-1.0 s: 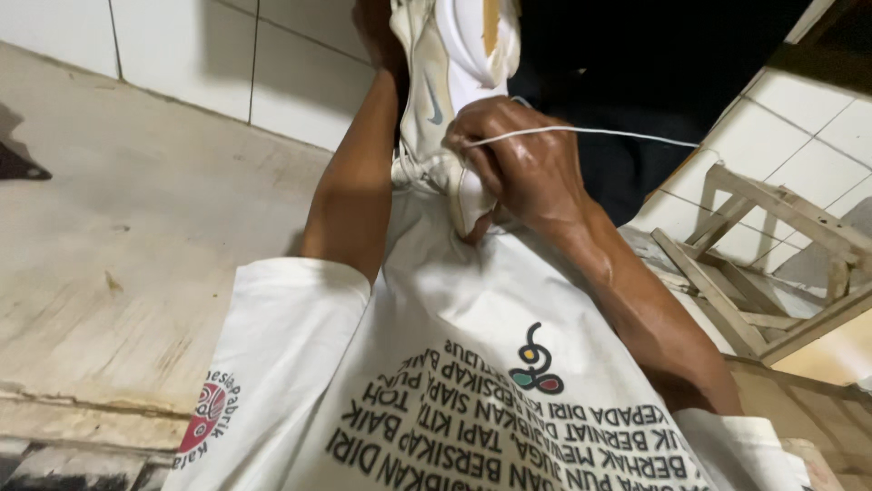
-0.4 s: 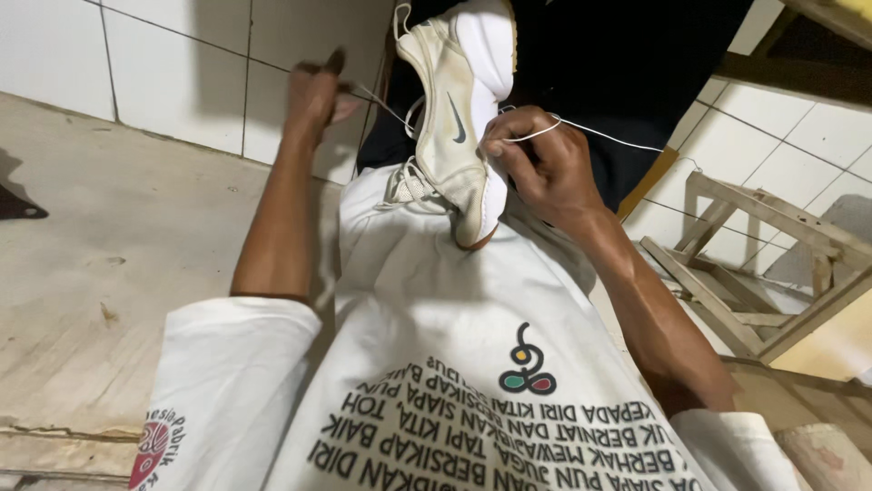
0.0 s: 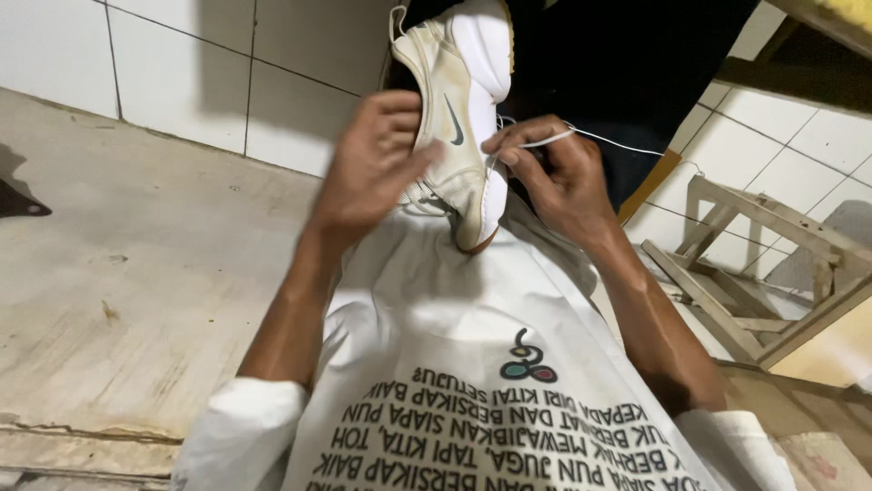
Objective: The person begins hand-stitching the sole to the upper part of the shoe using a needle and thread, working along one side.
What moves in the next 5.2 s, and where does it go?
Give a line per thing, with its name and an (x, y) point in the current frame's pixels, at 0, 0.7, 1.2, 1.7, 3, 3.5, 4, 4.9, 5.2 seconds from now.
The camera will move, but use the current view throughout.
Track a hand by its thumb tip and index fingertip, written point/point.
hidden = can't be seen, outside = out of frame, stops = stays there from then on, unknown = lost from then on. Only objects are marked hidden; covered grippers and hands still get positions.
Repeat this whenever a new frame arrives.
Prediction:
beige and white sneaker: (461, 120) (481, 115) (465, 120) (442, 113) (467, 103) (455, 105) (465, 110) (484, 121) (487, 123)
white stitching thread: (575, 131) (581, 110) (570, 113) (565, 116) (556, 105) (556, 105) (556, 105) (563, 110) (571, 117)
left hand: (443, 155)/(423, 110) (490, 159)/(480, 126) (350, 85)/(345, 137) (380, 24)/(379, 55) (476, 149)/(472, 138) (465, 149)/(409, 152) (479, 151)/(419, 160) (489, 154)/(451, 166) (493, 154)/(451, 168)
right hand: (506, 156)/(506, 156) (539, 206)/(547, 174) (505, 175)/(505, 172) (458, 166)/(454, 170) (648, 392)/(626, 445) (611, 443)/(590, 431) (555, 220)/(557, 204) (549, 166)/(537, 168) (574, 177)/(582, 143)

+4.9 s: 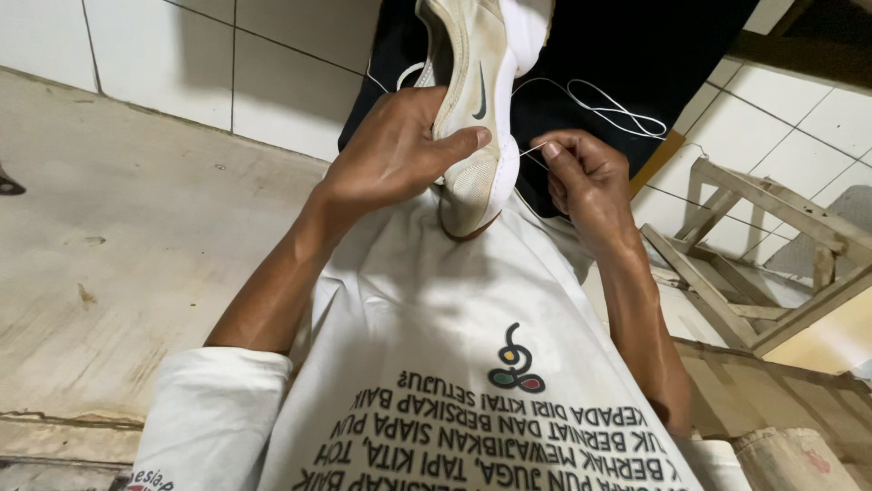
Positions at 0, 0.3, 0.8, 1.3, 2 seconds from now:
right hand: (551, 152)/(538, 153) (578, 165)/(588, 128) (541, 195)/(530, 167) (538, 191)/(524, 164) (533, 191)/(524, 169)

